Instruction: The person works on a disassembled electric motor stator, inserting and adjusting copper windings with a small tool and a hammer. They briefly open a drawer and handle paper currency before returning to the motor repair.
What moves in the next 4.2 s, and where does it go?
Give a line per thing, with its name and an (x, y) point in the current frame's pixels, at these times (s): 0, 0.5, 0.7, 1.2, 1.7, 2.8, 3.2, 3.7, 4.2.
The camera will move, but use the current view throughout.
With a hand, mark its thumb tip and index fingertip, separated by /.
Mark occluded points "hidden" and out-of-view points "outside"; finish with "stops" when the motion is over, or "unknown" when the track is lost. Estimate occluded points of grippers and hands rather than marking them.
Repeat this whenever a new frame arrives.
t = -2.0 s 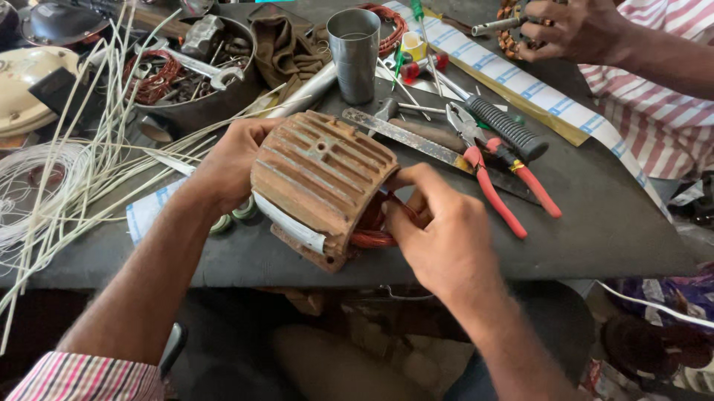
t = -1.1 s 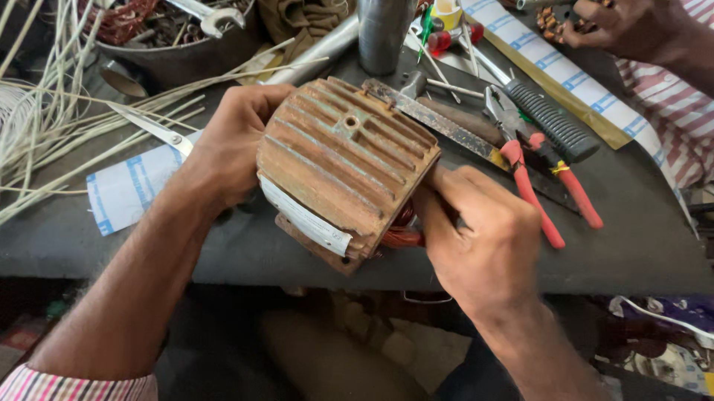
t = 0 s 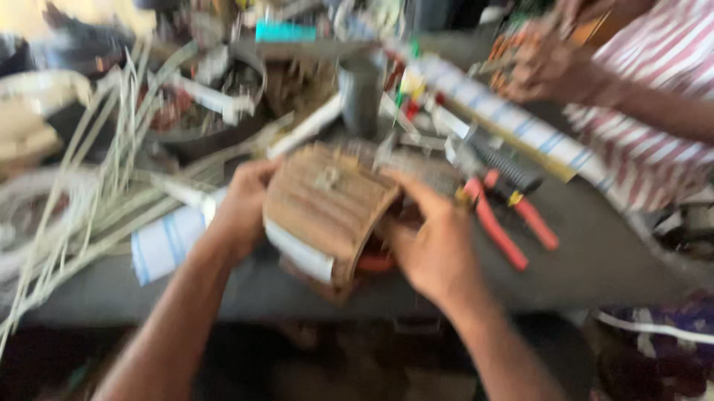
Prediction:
rusty finned motor stator with copper windings: (331, 214) (328, 217) (308, 224) (269, 220) (274, 219) (331, 222) (355, 228) (384, 213) (386, 211)
white cable: (658, 329) (658, 329) (658, 329) outside outside (627, 223) stops
left hand: (303, 194)/(311, 180) (292, 188)/(308, 169) (277, 183)/(299, 182) (253, 192)/(275, 193) (261, 187)/(283, 186) (279, 213)/(287, 185) (361, 297)/(287, 269) (364, 332)/(310, 291) (360, 290)/(377, 257)
right hand: (380, 220)/(385, 176) (382, 229)/(393, 165) (376, 242)/(383, 180) (603, 331)/(624, 310) outside (326, 243)/(388, 185) (414, 139)/(362, 158) (435, 253)/(438, 232) (386, 304)/(389, 278)

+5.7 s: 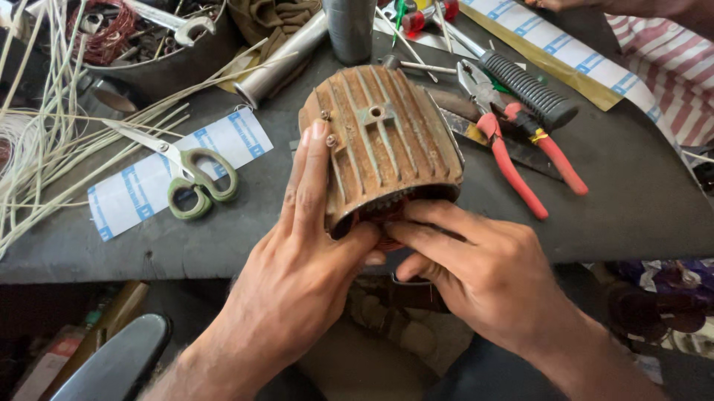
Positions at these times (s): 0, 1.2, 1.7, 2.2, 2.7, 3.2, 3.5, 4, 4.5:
rusty finned motor stator with copper windings: (379, 150) (379, 149) (379, 151) (379, 151) (376, 151) (378, 149) (357, 146) (333, 136) (330, 143)
left hand: (362, 247)/(371, 235) (350, 247)/(371, 229) (352, 238)/(365, 237) (355, 230)/(282, 170) (346, 222)/(289, 134) (443, 257)/(311, 188) (345, 191)/(240, 137) (299, 36)/(328, 41) (297, 105)/(309, 107)
right hand: (408, 260)/(401, 230) (402, 248)/(403, 222) (411, 242)/(401, 223) (471, 205)/(487, 178) (462, 193)/(469, 177) (462, 66)/(397, 63) (419, 139)/(415, 99) (285, 295)/(341, 194) (381, 166)/(401, 99)

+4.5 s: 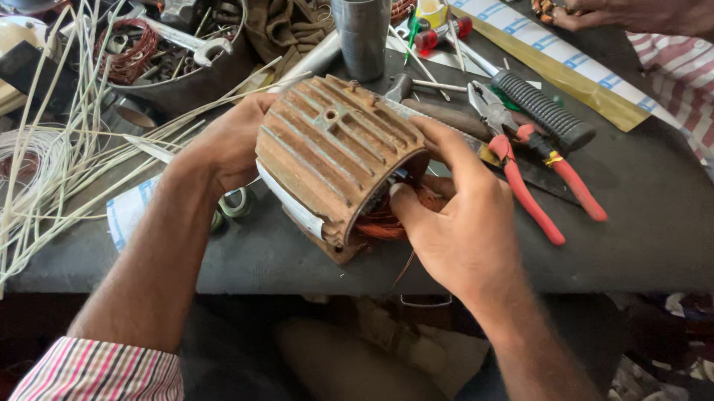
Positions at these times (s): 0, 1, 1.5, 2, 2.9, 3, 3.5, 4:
rusty finned motor stator with copper windings: (340, 162) (347, 164) (351, 165) (345, 162) (345, 163) (347, 163) (355, 167) (345, 158)
left hand: (310, 123)/(321, 125) (328, 126)/(335, 121) (330, 131)/(341, 128) (319, 120)/(328, 123) (321, 120)/(333, 119) (325, 119)/(335, 120) (341, 137)/(357, 116) (318, 114)/(334, 105)
right hand: (391, 187)/(412, 120) (414, 188)/(423, 178) (420, 180)/(421, 174) (407, 183)/(416, 176) (407, 178)/(421, 129) (409, 176)/(422, 127) (407, 166)/(426, 142) (404, 178)/(419, 133)

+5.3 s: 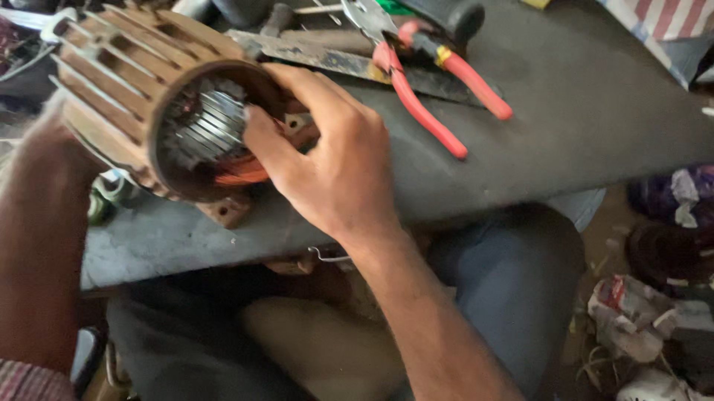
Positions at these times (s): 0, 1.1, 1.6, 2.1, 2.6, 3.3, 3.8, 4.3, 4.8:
rusty finned motor stator with copper windings: (167, 106) (232, 109) (239, 109) (227, 111) (225, 119) (219, 112) (174, 90) (201, 93) (222, 95)
left hand: (128, 103)/(157, 66) (206, 70)/(223, 64) (213, 76)/(228, 58) (200, 70)/(217, 57) (211, 91)/(226, 84) (162, 43)/(190, 24) (132, 27)/(197, 31) (295, 233)/(141, 193) (224, 215)/(228, 185)
right hand: (255, 115)/(265, 74) (277, 115)/(282, 44) (282, 102)/(295, 74) (258, 107)/(281, 63) (252, 99)/(277, 69) (271, 107)/(299, 48) (81, 92)/outside outside (265, 210)/(260, 170)

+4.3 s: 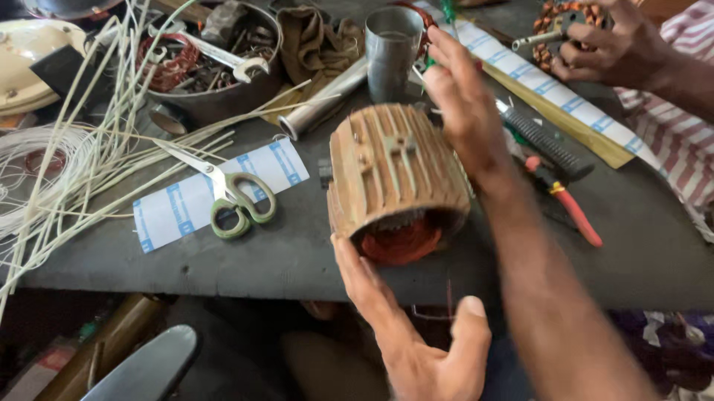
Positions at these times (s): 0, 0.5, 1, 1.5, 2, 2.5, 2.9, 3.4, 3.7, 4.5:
left hand: (454, 307)/(333, 244) (363, 269)/(379, 247) (353, 258)/(380, 248) (373, 262)/(380, 247) (382, 250)/(324, 213) (405, 264)/(401, 246) (407, 260)/(402, 242) (386, 249)/(322, 203) (385, 248)/(320, 197) (391, 236)/(319, 187)
right hand: (438, 72)/(436, 24) (408, 276)/(415, 245) (403, 272)/(420, 248) (403, 262)/(409, 241) (450, 246)/(464, 226) (427, 264)/(421, 233) (438, 247)/(433, 230) (467, 238)/(499, 196) (436, 227)/(452, 181) (418, 226)/(464, 166)

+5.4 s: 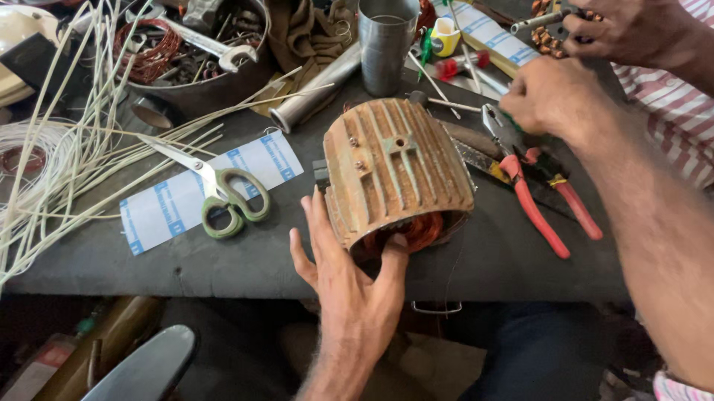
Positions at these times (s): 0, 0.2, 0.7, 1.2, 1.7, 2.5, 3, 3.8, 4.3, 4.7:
red-tipped mallet with black grip: (513, 98) (571, 73) (550, 289) (472, 317) (442, 371) (485, 308) (425, 288) (455, 296) (517, 349) (512, 357)
left hand: (400, 242)/(317, 194) (404, 242)/(321, 199) (397, 237)/(324, 193) (400, 243)/(323, 196) (410, 245)/(323, 194) (406, 247)/(326, 192) (401, 251)/(323, 194) (388, 245)/(313, 188) (405, 264)/(329, 219) (416, 247)/(388, 192)
right hand: (511, 103)/(516, 94) (581, 96)/(586, 66) (547, 306)/(559, 267) (501, 334)/(485, 286) (470, 346)/(442, 278) (469, 344)/(459, 296) (432, 313)/(425, 281) (458, 325)/(473, 285) (496, 354)/(515, 319) (501, 372)/(511, 340)

